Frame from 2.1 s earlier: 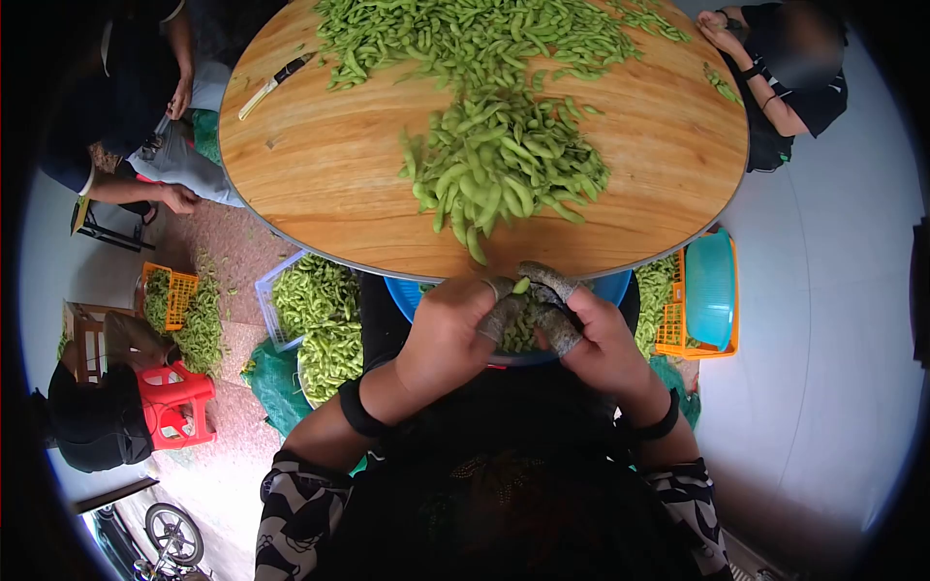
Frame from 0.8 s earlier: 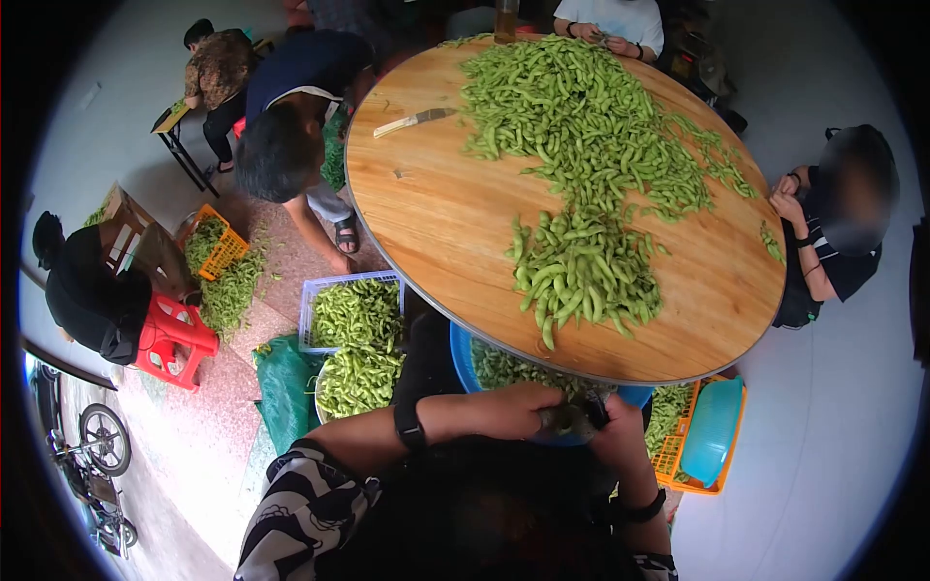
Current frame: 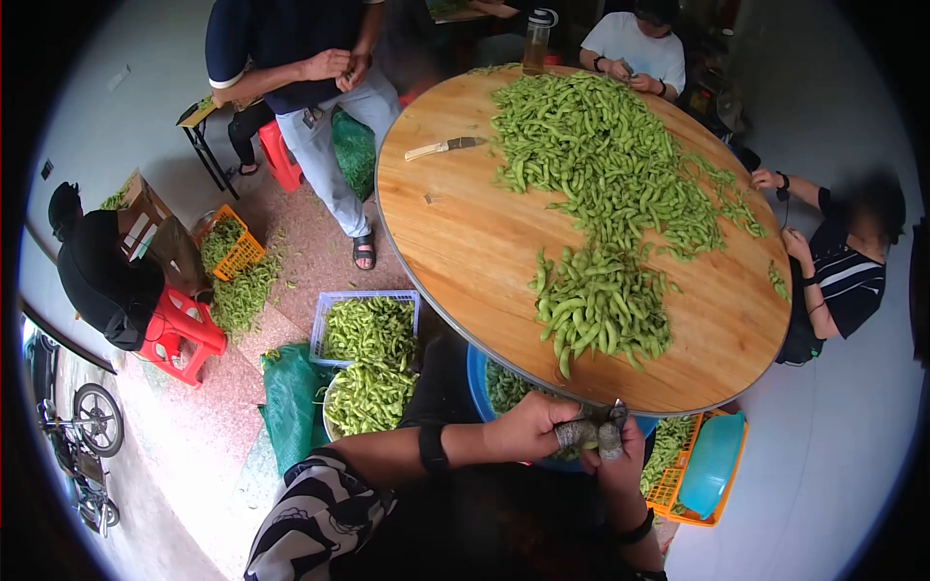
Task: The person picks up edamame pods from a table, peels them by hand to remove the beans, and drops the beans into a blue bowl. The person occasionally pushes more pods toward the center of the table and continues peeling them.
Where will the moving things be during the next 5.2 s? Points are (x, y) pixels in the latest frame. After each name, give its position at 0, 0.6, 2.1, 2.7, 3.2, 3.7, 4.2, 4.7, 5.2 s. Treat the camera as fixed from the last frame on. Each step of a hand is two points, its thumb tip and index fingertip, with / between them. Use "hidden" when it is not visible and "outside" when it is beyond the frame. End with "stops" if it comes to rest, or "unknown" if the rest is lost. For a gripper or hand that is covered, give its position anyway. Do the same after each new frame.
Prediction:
small black-handled knife: (618, 417) (589, 433) (610, 423) (606, 423) (613, 420) (615, 412) (620, 415) (619, 419) (618, 428)
green edamame pod: hidden hidden (596, 404) (596, 415) (594, 411) (585, 426) (594, 421) stops
left hand: (589, 435)/(592, 432) (557, 427)/(560, 423) (578, 422)/(590, 412) (579, 428)/(589, 426) (581, 421)/(585, 425) (578, 440)/(573, 438) (584, 428)/(580, 443) (561, 438)/(572, 429) (581, 417)/(579, 436)
right hand: (594, 427)/(598, 421) (574, 435)/(587, 422) (594, 445)/(598, 416) (599, 434)/(592, 405) (601, 432)/(596, 426) (595, 417)/(589, 415) (602, 420)/(594, 414) (594, 432)/(589, 413) (588, 439)/(594, 417)

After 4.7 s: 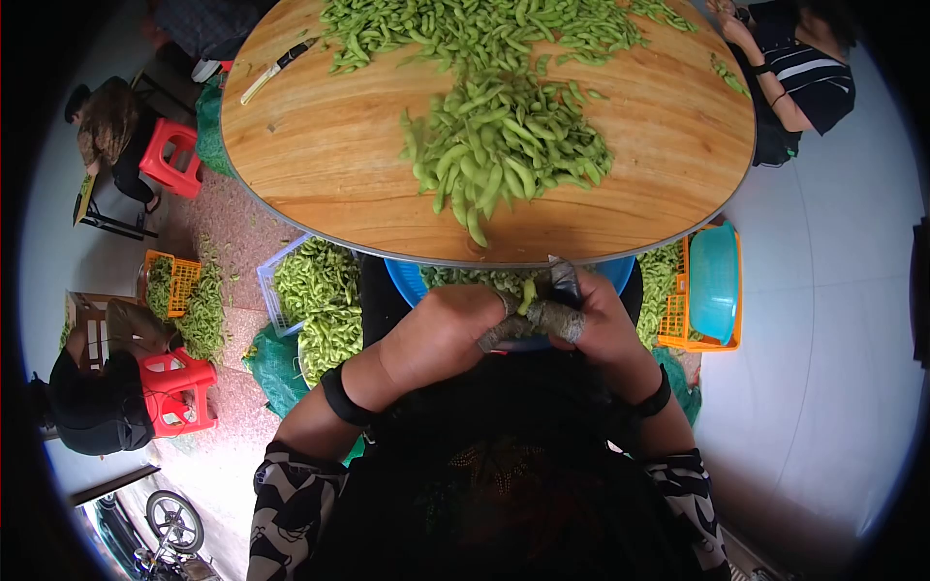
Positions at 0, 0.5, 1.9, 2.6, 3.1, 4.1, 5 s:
small black-handled knife: (565, 285) (570, 297) (580, 296) (579, 309) (577, 301) (574, 246) (535, 269)
green edamame pod: hidden hidden hidden hidden hidden (525, 227) (506, 250)
left hand: (500, 331)/(507, 317) (507, 301)/(515, 328) (509, 315)/(515, 319) (521, 295)/(537, 294) (508, 296)/(511, 296) (466, 231)/(479, 196) (485, 294)/(492, 269)
right hand: (535, 314)/(522, 289) (533, 324)/(532, 291) (555, 308)/(560, 303) (540, 314)/(547, 279) (536, 314)/(549, 286) (546, 244)/(556, 216) (533, 304)/(512, 273)

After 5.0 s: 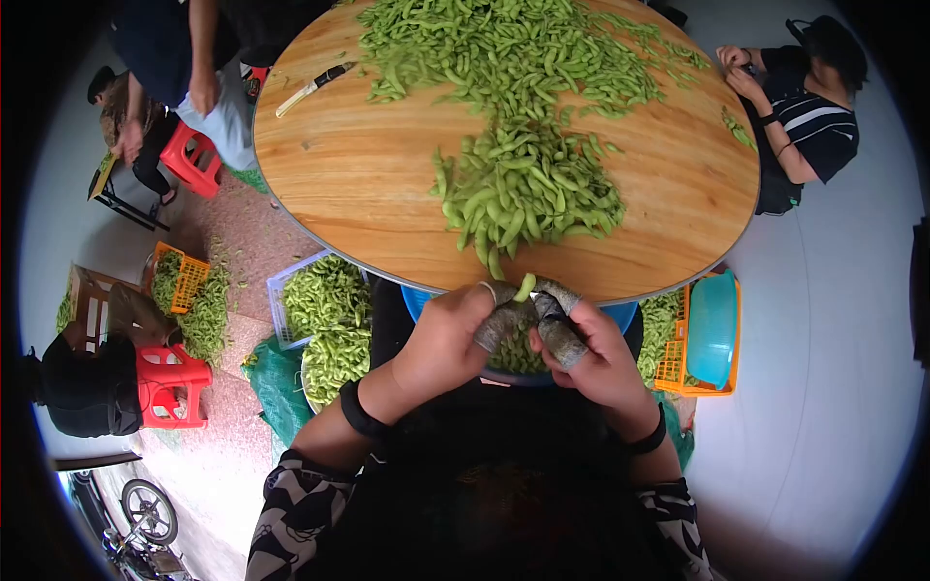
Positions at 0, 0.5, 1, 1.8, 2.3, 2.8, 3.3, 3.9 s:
small black-handled knife: (549, 308) (548, 324) (558, 322) (555, 336) (561, 329) (510, 278) (556, 318) (537, 323)
green edamame pod: (525, 289) (525, 313) (539, 306) (507, 327) (530, 354) hidden hidden hidden
green edamame pod: hidden hidden (498, 270) (498, 270) (498, 270) (492, 265) (510, 306) (510, 307)
left hand: (502, 327)/(511, 306) (504, 331)/(515, 332) (517, 330)/(523, 321) (489, 342)/(485, 343) (523, 373)/(526, 377) (315, 294)/(296, 292) (506, 329)/(502, 323) (496, 329)/(505, 311)
right hand: (545, 340)/(529, 311) (549, 348)/(531, 316) (557, 345)/(543, 316) (550, 348)/(555, 327) (543, 358)/(540, 345) (512, 303)/(523, 278) (530, 329)/(539, 313) (532, 341)/(521, 298)

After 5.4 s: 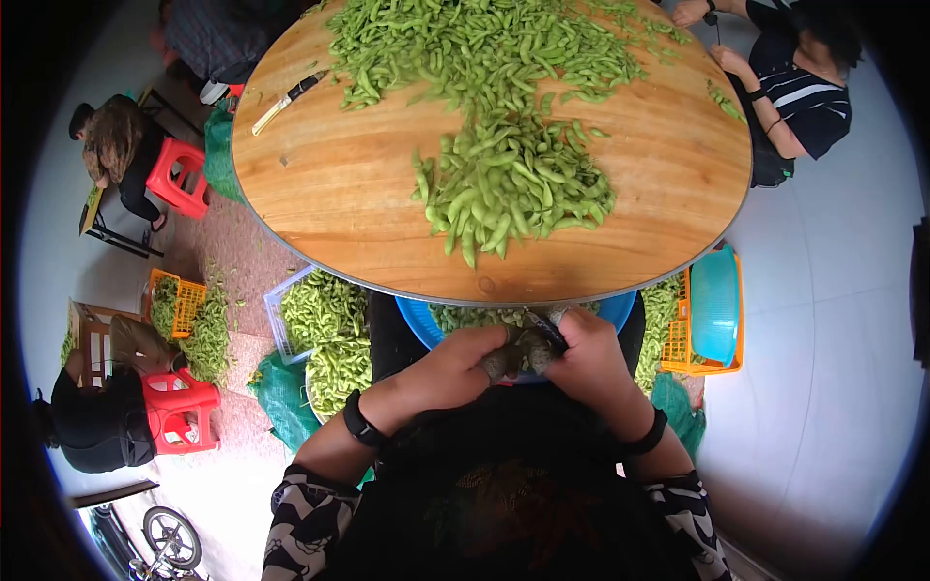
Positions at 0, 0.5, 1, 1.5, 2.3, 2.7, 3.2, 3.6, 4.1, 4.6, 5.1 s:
small black-handled knife: (549, 331) (548, 317) (550, 319) (543, 315) (572, 219) (552, 257) (590, 278) (578, 309) (548, 330) (537, 326) (559, 327)
green edamame pod: (520, 353) (511, 339) (520, 357) (491, 327) hidden hidden hidden hidden hidden hidden hidden
green edamame pod: hidden hidden hidden hidden hidden hidden hidden (532, 309) (519, 313) (509, 318) (518, 316)
left hand: (504, 363)/(514, 357) (508, 350)/(508, 344) (519, 342)/(518, 353) (486, 339)/(490, 334) (305, 310)/(290, 304) (444, 295)/(444, 268) (492, 296)/(503, 279) (518, 341)/(536, 319) (490, 341)/(499, 325) (502, 339)/(501, 335) (501, 338)/(501, 348)
right hand: (533, 350)/(545, 324) (523, 331)/(537, 315) (525, 336)/(528, 314) (521, 338)/(528, 320) (551, 233)/(566, 211) (529, 268)/(536, 241) (570, 283)/(576, 257) (552, 328)/(545, 291) (534, 348)/(521, 308) (523, 340)/(507, 314) (541, 360)/(527, 326)

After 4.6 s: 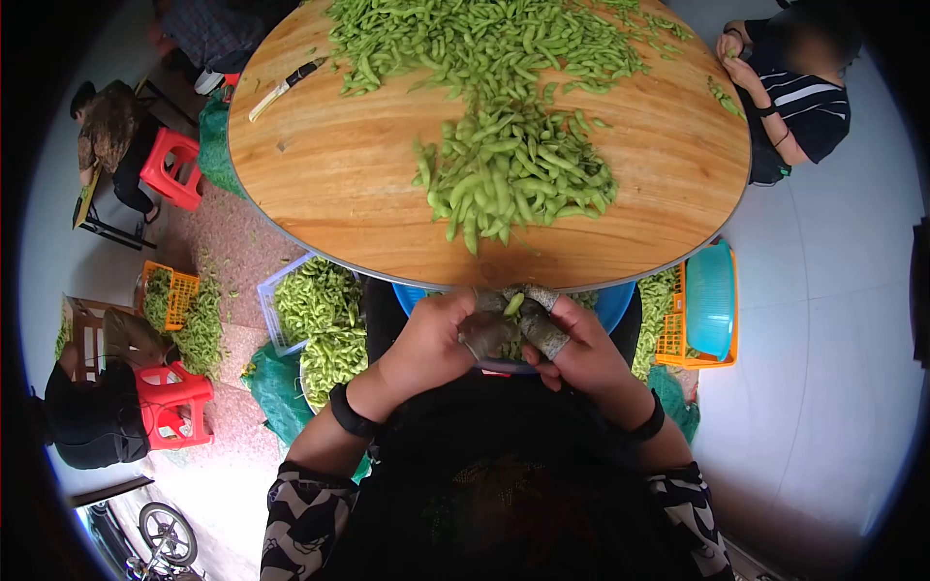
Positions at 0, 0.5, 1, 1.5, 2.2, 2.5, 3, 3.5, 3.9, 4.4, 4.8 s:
small black-handled knife: (541, 314) (562, 315) (541, 342) (551, 329) (523, 338) (558, 306) (555, 314) (546, 318) (549, 324) (562, 308) (567, 314)
green edamame pod: hidden hidden hidden hidden (496, 252) (520, 275) (529, 300) (525, 308) (524, 318) (533, 320) (538, 318)
left hand: (506, 327)/(504, 323) (504, 326)/(504, 336) (502, 352)/(513, 355) (474, 346)/(501, 326) (489, 278)/(502, 276) (513, 300)/(518, 302) (512, 324)/(524, 308) (504, 315)/(504, 303) (516, 344)/(516, 328) (522, 342)/(517, 339) (518, 333)/(519, 354)
right hand: (527, 328)/(510, 301) (544, 348)/(530, 314) (530, 353)/(548, 334) (544, 335)/(549, 311) (525, 335)/(523, 312) (545, 327)/(545, 291) (547, 335)/(530, 313) (539, 337)/(525, 318) (549, 346)/(531, 330) (544, 324)/(537, 321) (544, 336)/(542, 320)

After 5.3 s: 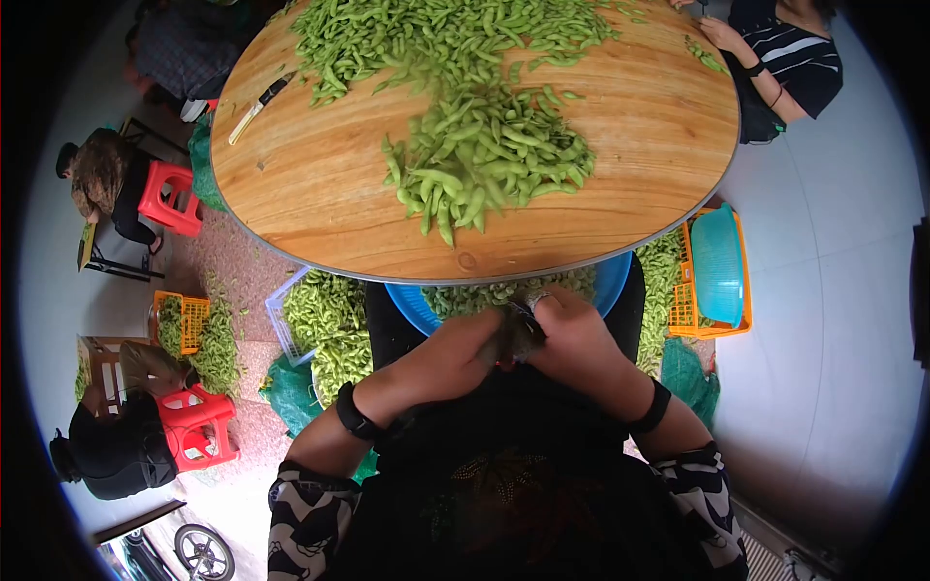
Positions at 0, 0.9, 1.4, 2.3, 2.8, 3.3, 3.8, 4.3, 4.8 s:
small black-handled knife: (529, 321) (549, 312) (546, 300) (541, 305) (542, 307) (549, 310) (493, 205) (543, 216) (525, 251)
green edamame pod: (515, 316) (513, 335) (514, 327) (516, 320) (504, 306) (462, 295) hidden hidden hidden
left hand: (499, 342)/(511, 341) (498, 351)/(498, 362) (489, 344)/(494, 359) (499, 342)/(506, 333) (496, 324)/(493, 320) (442, 328)/(450, 328) (311, 299)/(280, 278) (464, 247)/(466, 226) (483, 272)/(491, 246)
right hand: (517, 342)/(525, 309) (524, 327)/(520, 310) (527, 319)/(523, 304) (534, 318)/(543, 302) (529, 321)/(532, 303) (532, 314)/(535, 298) (483, 215)/(493, 188) (516, 229)/(524, 207) (514, 274)/(495, 237)

